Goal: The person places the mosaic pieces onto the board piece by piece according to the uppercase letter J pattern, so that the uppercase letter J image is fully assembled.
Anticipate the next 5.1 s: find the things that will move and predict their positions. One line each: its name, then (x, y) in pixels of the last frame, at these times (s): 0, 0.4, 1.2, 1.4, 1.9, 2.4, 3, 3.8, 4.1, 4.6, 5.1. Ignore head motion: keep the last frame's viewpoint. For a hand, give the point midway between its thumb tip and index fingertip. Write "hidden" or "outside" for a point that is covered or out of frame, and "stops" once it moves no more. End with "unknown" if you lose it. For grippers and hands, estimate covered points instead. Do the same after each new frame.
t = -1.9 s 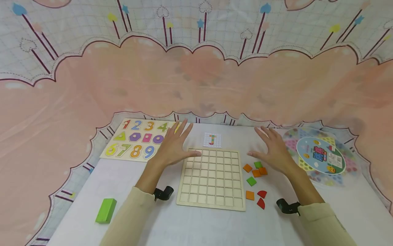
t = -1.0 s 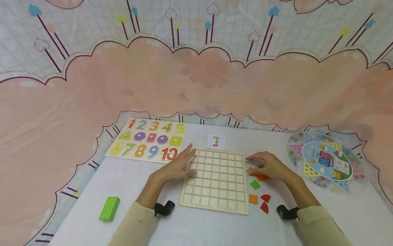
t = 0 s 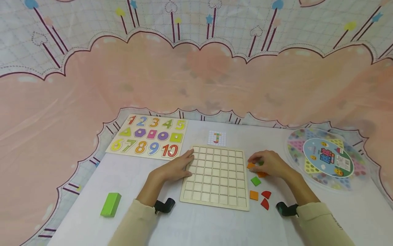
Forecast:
orange square tile: (251, 166) (251, 162) (238, 149) (230, 149) (214, 152) (209, 156) stops
right hand: (244, 166) (247, 162) (234, 150) (226, 150) (210, 155) (206, 157) (205, 159) (223, 151) (242, 152) (257, 159) (257, 163)

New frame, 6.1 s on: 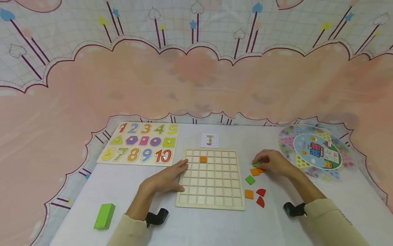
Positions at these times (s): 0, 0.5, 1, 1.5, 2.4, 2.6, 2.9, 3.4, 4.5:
green square tile: (256, 164) (249, 157) (232, 156) (215, 156) (210, 160) stops
right hand: (251, 164) (245, 157) (228, 157) (210, 157) (205, 162) (205, 161) (206, 161) (205, 161) (225, 151)

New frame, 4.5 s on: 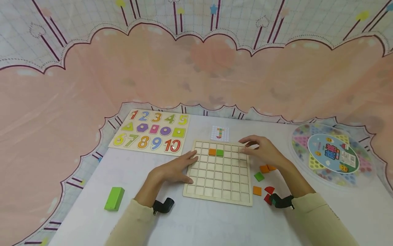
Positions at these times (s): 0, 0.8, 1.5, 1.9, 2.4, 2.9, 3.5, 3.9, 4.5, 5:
orange square tile: (271, 167) (271, 167) (271, 167) (271, 167) (272, 166) (269, 157) (242, 155) (230, 153) stops
right hand: (236, 146) (265, 160) (263, 166) (264, 166) (263, 166) (262, 156) (235, 154) (224, 152) stops

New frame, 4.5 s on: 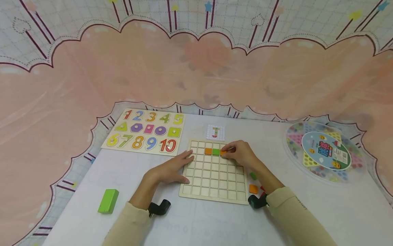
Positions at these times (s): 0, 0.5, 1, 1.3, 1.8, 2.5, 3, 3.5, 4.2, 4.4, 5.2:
orange square tile: (261, 167) (261, 167) (261, 167) (261, 167) (261, 167) (261, 167) (261, 167) (261, 167) (261, 167) (261, 167) (253, 160)
right hand: (217, 153) (218, 153) (218, 153) (218, 154) (228, 148) (249, 169) (249, 174) (251, 173) (255, 169) (255, 169) (247, 162)

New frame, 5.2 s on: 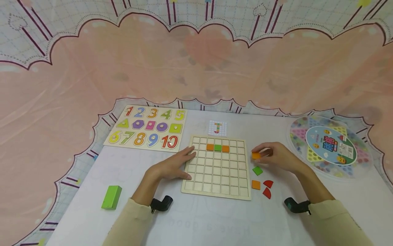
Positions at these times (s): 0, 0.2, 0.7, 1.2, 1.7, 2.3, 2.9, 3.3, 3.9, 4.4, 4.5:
orange square tile: (255, 156) (249, 157) (230, 156) (217, 154) stops
right hand: (249, 158) (244, 159) (225, 156) (213, 156) (212, 157) (212, 158) (216, 153) (231, 149) (252, 165) (252, 170) (251, 171)

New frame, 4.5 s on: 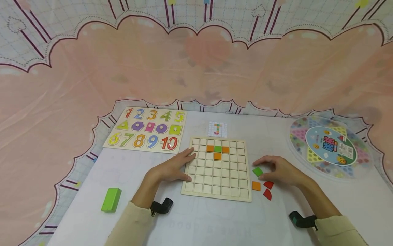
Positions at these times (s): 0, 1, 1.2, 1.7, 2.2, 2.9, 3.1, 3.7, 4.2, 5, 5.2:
green square tile: (258, 172) (258, 171) (257, 171) (254, 156) (234, 157) (218, 163) stops
right hand: (251, 172) (251, 173) (251, 173) (247, 158) (229, 159) (213, 164) (212, 165) (212, 167) (212, 166) (223, 156) (234, 156)

